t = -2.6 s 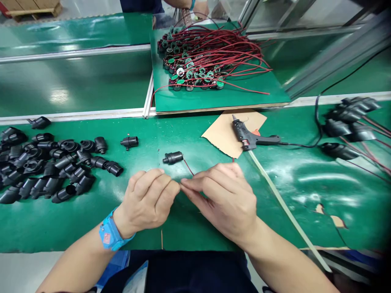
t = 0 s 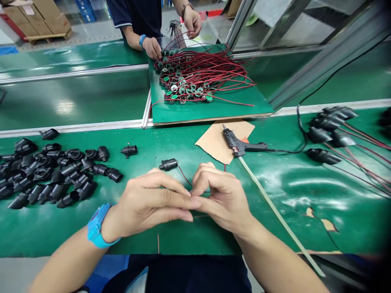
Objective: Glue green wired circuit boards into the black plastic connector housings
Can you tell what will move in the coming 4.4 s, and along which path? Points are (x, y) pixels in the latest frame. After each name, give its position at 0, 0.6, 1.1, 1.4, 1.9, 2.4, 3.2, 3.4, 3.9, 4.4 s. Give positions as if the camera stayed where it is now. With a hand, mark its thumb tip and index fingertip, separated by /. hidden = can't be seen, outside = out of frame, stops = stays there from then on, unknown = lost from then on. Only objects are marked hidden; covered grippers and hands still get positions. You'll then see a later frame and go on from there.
black plastic connector housing: (169, 164) (169, 164) (169, 164) (170, 165) (162, 175) (164, 190) (170, 200) (168, 194) (162, 186) (138, 188)
green circuit board with red wire: (182, 173) (182, 173) (182, 173) (182, 173) (175, 170) (178, 188) (188, 195) (186, 192) (177, 180) (156, 177)
left hand: (199, 227)/(201, 209) (89, 169)/(149, 138) unknown
right hand: (180, 196)/(194, 201) (304, 192)/(177, 161) (234, 217)/(180, 185) (186, 169)/(186, 155) (185, 175)/(179, 174) (174, 198)/(176, 183) (171, 201)/(178, 185) (170, 199)/(177, 184) (177, 183)/(184, 185) (245, 144)/(241, 137)

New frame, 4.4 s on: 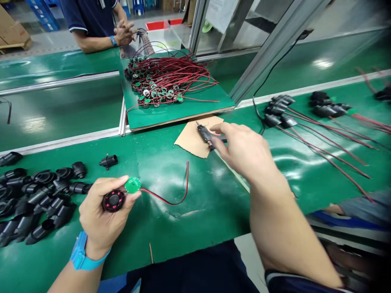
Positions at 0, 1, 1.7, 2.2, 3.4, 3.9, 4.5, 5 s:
black plastic connector housing: (114, 200) (144, 194) (147, 199) (143, 194) (134, 201) (145, 211) (146, 206) (159, 199)
green circuit board with red wire: (133, 185) (156, 184) (158, 187) (159, 186) (155, 193) (164, 201) (164, 194) (162, 198)
black hot glue gun: (208, 137) (221, 178) (209, 190) hidden (211, 137) stops
left hand: (139, 191)/(127, 179) (159, 191)/(152, 181) (160, 195)/(155, 185) (161, 194)/(155, 184) (156, 199)/(150, 190) (166, 209)/(162, 197) (165, 206)/(158, 188) (167, 205)/(169, 186)
right hand: (212, 138)/(209, 132) (220, 193)/(219, 195) (205, 202)/(212, 200) unknown

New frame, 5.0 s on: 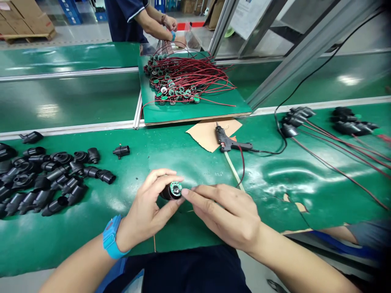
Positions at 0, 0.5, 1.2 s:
black plastic connector housing: (172, 190) (173, 188) (167, 184)
left hand: (179, 197)/(183, 179) (175, 194)/(184, 178) (171, 186)/(176, 177)
right hand: (197, 198)/(184, 194) (196, 202)/(184, 192) (183, 192)/(185, 191)

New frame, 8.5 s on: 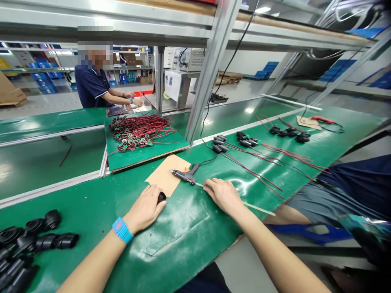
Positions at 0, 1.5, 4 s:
black plastic connector housing: (161, 198) (123, 219) (132, 228)
left hand: (165, 200)/(164, 190) (132, 215)/(128, 217) (138, 233)/(134, 221)

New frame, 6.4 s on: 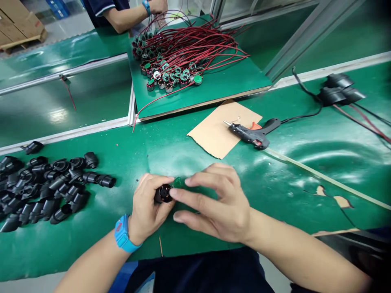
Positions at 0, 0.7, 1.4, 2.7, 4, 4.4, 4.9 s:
black hot glue gun: (251, 136) (251, 136) (248, 132) (247, 132) (250, 192) (238, 194) (227, 192)
left hand: (175, 193)/(172, 181) (181, 200)/(175, 186) (179, 198)/(173, 187) (178, 199)/(170, 186) (175, 191)/(169, 181) stops
right hand: (177, 211)/(175, 190) (186, 195)/(180, 168) (278, 135)/(252, 121) (285, 127)/(266, 114) (253, 215)/(237, 213) (239, 211)/(241, 220) (223, 205)/(240, 209)

